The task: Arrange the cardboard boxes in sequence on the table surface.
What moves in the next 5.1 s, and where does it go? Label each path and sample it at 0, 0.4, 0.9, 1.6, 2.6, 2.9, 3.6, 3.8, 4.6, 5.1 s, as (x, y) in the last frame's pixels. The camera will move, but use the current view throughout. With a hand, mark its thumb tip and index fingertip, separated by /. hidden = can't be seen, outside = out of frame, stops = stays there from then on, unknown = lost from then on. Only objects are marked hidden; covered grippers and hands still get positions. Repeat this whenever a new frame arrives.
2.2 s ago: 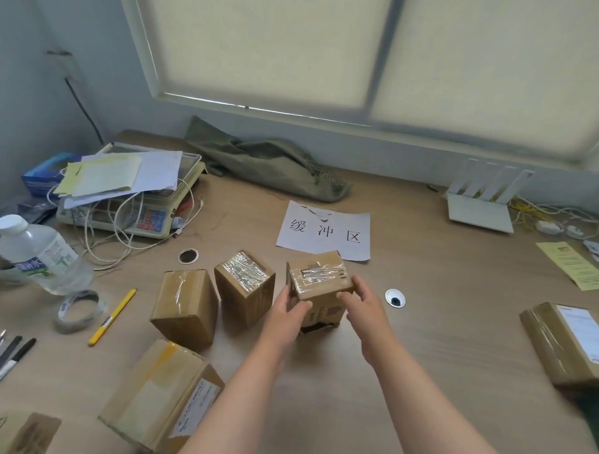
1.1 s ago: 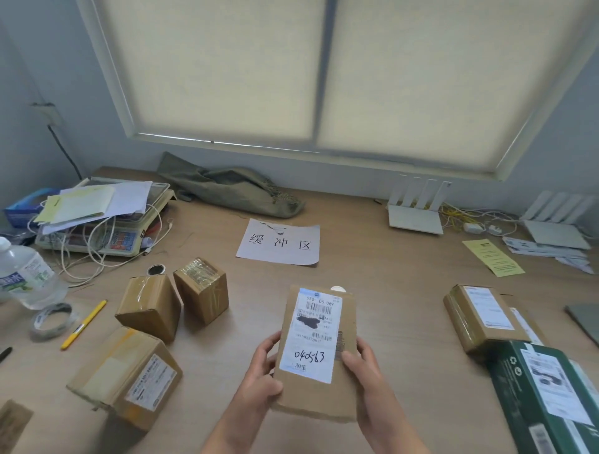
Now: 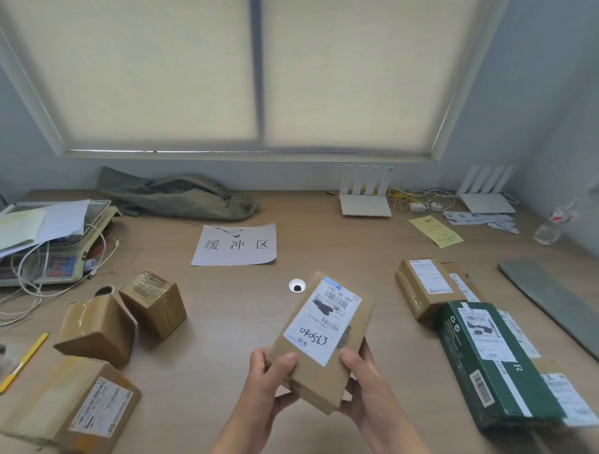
cardboard box with handwritten 040563 label: (321, 339) (362, 359) (388, 347) (386, 297) stops
cardboard box with yellow tape: (73, 405) (73, 405) (73, 405) (73, 405) (73, 405) (73, 405) (92, 401) (102, 402) (209, 360) (303, 356)
left hand: (299, 368)/(286, 360) (375, 388)/(344, 357) (403, 372)/(385, 352) (403, 305)/(379, 303) (303, 335)/(301, 319) (208, 335)/(204, 319) (55, 436)/(27, 395) (71, 438)/(36, 393) (112, 327)/(129, 332) (285, 349)/(276, 334)
right hand: (336, 356)/(336, 327) (391, 388)/(386, 378) (415, 369)/(423, 359) (412, 308)/(422, 314) (323, 323)/(316, 312) (228, 326)/(221, 314) (82, 381)/(84, 360) (95, 384)/(97, 359) (200, 361)/(204, 316) (330, 366)/(319, 353)

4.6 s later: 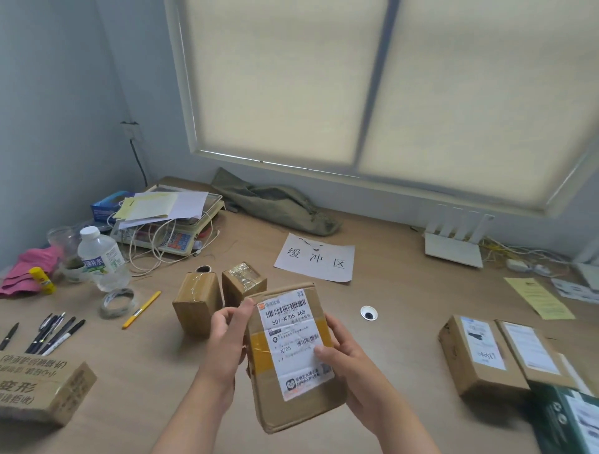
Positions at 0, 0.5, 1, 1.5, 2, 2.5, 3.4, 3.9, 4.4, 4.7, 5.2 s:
cardboard box with yellow tape: (293, 356) (382, 386) outside (510, 450) (516, 440) (523, 440) stops
cardboard box with castle print and signed label: (244, 284) (244, 284) (244, 284) (244, 284) (244, 284) (244, 284) (250, 293) (255, 298) (289, 349) (323, 358) (351, 345)
left hand: (254, 300)/(250, 309) (373, 370)/(362, 353) (499, 450)/(467, 421) (518, 444)/(475, 423) (525, 435)/(481, 414) (412, 372)/(406, 350) (229, 288)/(230, 270) (225, 295)/(232, 274) (262, 309)/(264, 289) (307, 320)/(301, 289) (346, 354)/(336, 288)
right hand: (309, 352)/(312, 314) (422, 403)/(409, 385) outside outside outside (455, 383)/(454, 373) (248, 283)/(259, 270) (242, 302)/(256, 276) (291, 299)/(304, 295) (340, 307)/(343, 314) (397, 311)/(377, 296)

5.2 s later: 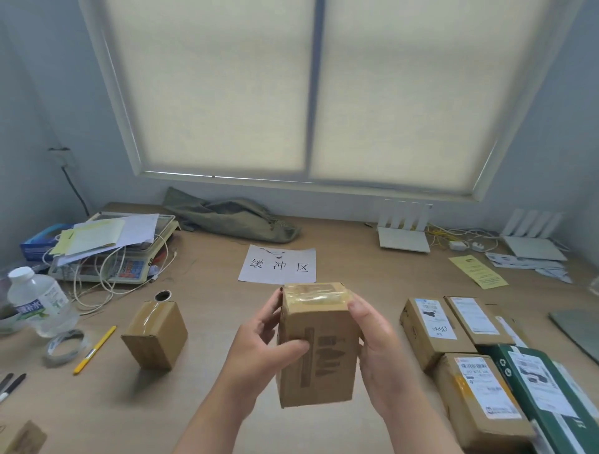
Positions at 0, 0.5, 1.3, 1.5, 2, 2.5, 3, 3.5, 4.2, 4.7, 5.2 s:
cardboard box with castle print and signed label: (318, 343) (307, 319) (309, 318) (310, 325) (356, 368) (428, 444) (414, 430) (414, 402) (436, 402) stops
left hand: (307, 350)/(293, 290) (281, 319)/(281, 288) (273, 325)/(272, 290) (286, 336)/(276, 293) (345, 376)/(330, 333) outside/(410, 403) (428, 432)/(414, 410) (428, 399)/(414, 397) (353, 377)/(346, 358) (250, 353)/(251, 334) (148, 331)/(149, 315)
right hand: (348, 302)/(330, 291) (327, 316)/(320, 292) (330, 331)/(327, 293) (328, 339)/(328, 298) (377, 386)/(380, 357) outside/(474, 447) (452, 453)/(449, 447) (451, 423)/(447, 428) (387, 383)/(383, 381) (288, 346)/(297, 335) (185, 330)/(193, 319)

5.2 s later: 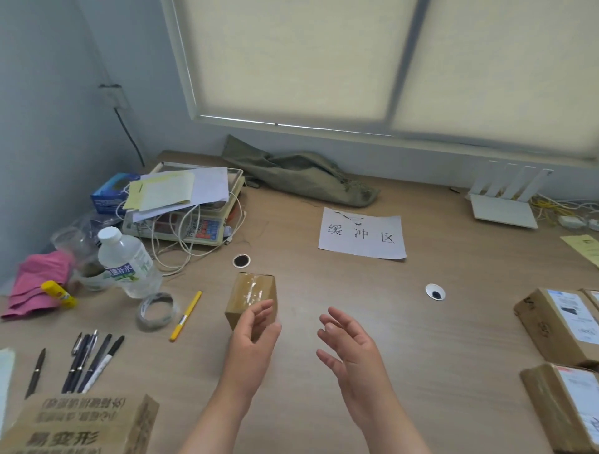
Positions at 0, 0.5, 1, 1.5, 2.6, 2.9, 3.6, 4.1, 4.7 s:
small tape-wrapped cardboard box: (252, 300) (252, 300) (263, 322) (288, 311) (385, 336) (447, 344) (454, 326) (480, 326) (502, 326)
left hand: (281, 323)/(276, 303) (231, 307)/(226, 290) (218, 304)/(237, 316) (271, 328)/(261, 319) (393, 357)/(379, 321) (482, 362)/(459, 331) (493, 335)/(493, 322) (517, 330)/(493, 313) (539, 323)/(519, 302)
right hand: (326, 328)/(328, 311) (260, 304)/(270, 295) (277, 309)/(262, 321) (311, 331)/(298, 315) (437, 377)/(419, 356) (524, 381)/(508, 364) (521, 338)/(505, 322) (546, 330)/(536, 323) (546, 328)/(541, 310)

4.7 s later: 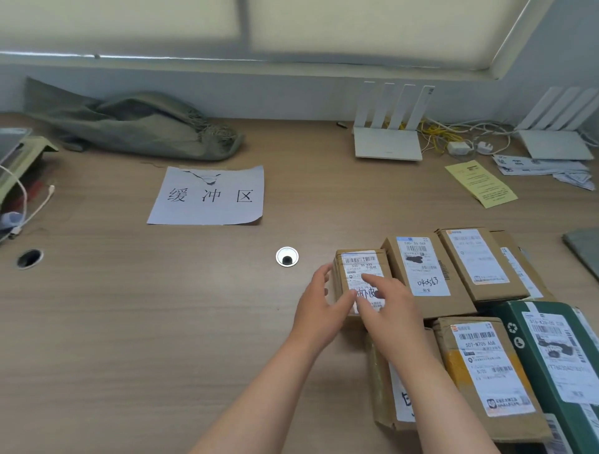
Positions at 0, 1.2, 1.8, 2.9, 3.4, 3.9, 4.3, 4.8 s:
left hand: (354, 291)/(339, 266) outside outside outside outside outside outside outside
right hand: (360, 295)/(362, 272) outside outside outside outside outside outside outside

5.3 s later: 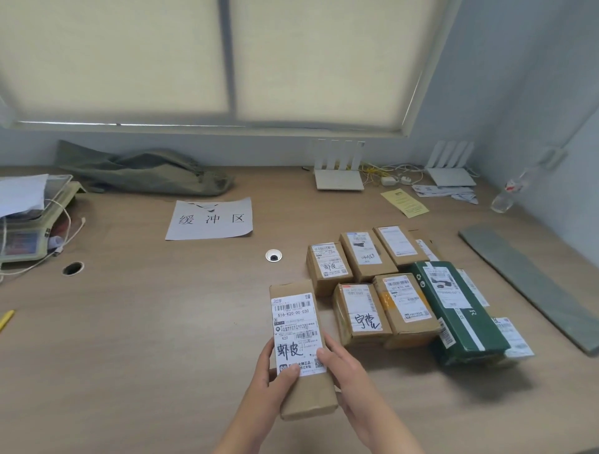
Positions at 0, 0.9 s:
long cardboard box with printed warning tape: (301, 348) (327, 326)
left hand: (302, 372)/(286, 336) (336, 337)/(318, 325)
right hand: (313, 354)/(310, 331) (339, 363)/(335, 344)

